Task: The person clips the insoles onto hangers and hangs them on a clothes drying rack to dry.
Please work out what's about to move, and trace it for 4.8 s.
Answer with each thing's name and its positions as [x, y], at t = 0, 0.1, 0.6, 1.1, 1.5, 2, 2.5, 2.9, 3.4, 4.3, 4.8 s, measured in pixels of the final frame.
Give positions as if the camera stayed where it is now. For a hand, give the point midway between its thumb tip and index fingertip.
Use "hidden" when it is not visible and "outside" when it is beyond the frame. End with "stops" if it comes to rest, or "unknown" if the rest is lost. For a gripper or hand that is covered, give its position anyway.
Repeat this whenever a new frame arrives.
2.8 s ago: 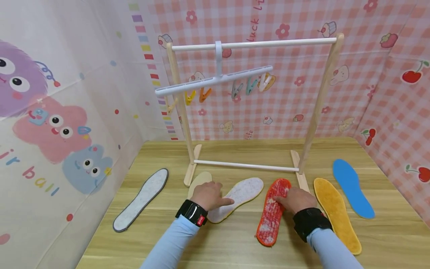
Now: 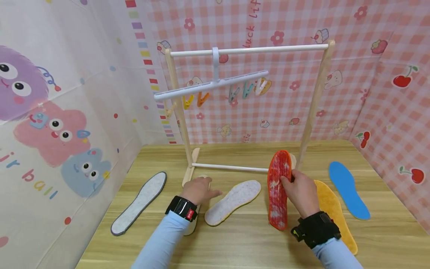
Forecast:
red patterned insole: [278, 190] [278, 189] [277, 185] [272, 184] [272, 185] [273, 186] [272, 181] [272, 181] [272, 182] [266, 178] [248, 171]
pale blue hanger with colored clips: [216, 84] [216, 84] [216, 84] [216, 84] [216, 84] [216, 84] [217, 84] [217, 84] [226, 84] [241, 84] [247, 84]
left hand: [215, 184] [213, 182] [201, 163] [184, 144] [169, 122] [160, 107] [171, 105] [178, 107] [189, 108] [209, 112] [217, 111]
right hand: [279, 175] [279, 175] [279, 172] [274, 172] [274, 173] [275, 173] [274, 171] [272, 170] [272, 170] [264, 166] [247, 160]

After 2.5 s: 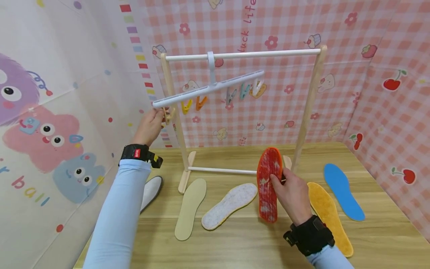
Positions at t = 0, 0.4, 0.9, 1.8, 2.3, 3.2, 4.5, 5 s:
red patterned insole: [268, 185] [269, 184] [268, 185] [262, 181] [244, 176] [229, 172] [216, 163] [205, 147]
pale blue hanger with colored clips: [212, 88] [213, 88] [221, 88] [236, 88] [242, 87] [248, 88] stops
left hand: [167, 109] [174, 111] [184, 112] [204, 116] [212, 114] [218, 111] [214, 113] [207, 115]
right hand: [270, 173] [268, 173] [268, 173] [260, 168] [243, 164] [227, 160] [219, 157] [224, 163]

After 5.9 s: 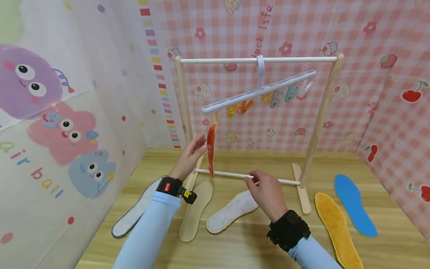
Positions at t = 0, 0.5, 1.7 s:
left hand: [205, 140] [209, 160] [217, 194]
right hand: [244, 175] [250, 180] [277, 199]

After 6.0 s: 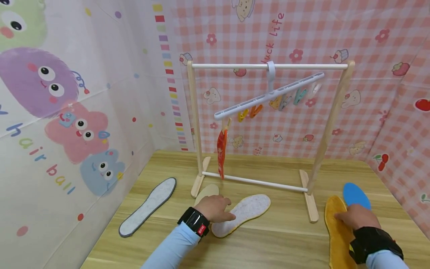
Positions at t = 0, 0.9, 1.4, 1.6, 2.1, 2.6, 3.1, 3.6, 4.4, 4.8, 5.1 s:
yellow-orange insole: [339, 233] [334, 223] [317, 208] [309, 203] [291, 199] [283, 198] [282, 198] [280, 197] [275, 188] [272, 181] [267, 177]
pale blue hanger with colored clips: [270, 96] [270, 96] [270, 96] [270, 96] [270, 96] [270, 96] [271, 97] [273, 97] [274, 98] [278, 97] [284, 98]
right hand: [335, 216] [327, 200] [314, 189] [308, 186] [292, 184] [283, 184] [282, 184] [278, 183] [274, 173] [269, 168] [264, 164]

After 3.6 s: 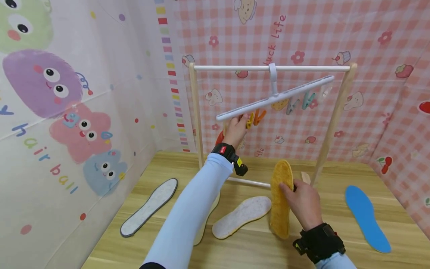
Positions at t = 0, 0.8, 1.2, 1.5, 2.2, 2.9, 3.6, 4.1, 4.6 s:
yellow-orange insole: [281, 200] [276, 191] [271, 184] [267, 180] [263, 178] [268, 181] [273, 182] stops
pale blue hanger with colored clips: [274, 99] [275, 99] [280, 99] [285, 100] stops
left hand: [244, 114] [246, 118] [250, 119] [254, 120] [257, 122] [257, 135] [220, 120] [235, 122] [249, 125]
right hand: [280, 185] [275, 175] [270, 170] [266, 165] [261, 164] [265, 167] [269, 168] stops

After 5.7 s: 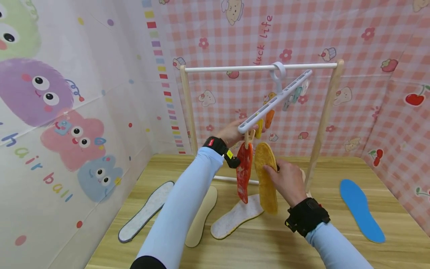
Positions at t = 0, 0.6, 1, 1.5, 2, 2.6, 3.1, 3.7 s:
yellow-orange insole: [267, 178] [267, 174] [265, 171] [253, 166] [241, 148] stops
pale blue hanger with colored clips: [281, 96] [282, 97] [283, 97] [276, 99] [272, 97] [277, 95] stops
left hand: [255, 125] [255, 123] [256, 125] [249, 125] [236, 123] [220, 136] [214, 156] [210, 183]
right hand: [264, 165] [262, 161] [259, 157] [253, 162] [256, 171] [269, 178] [273, 184] [285, 190]

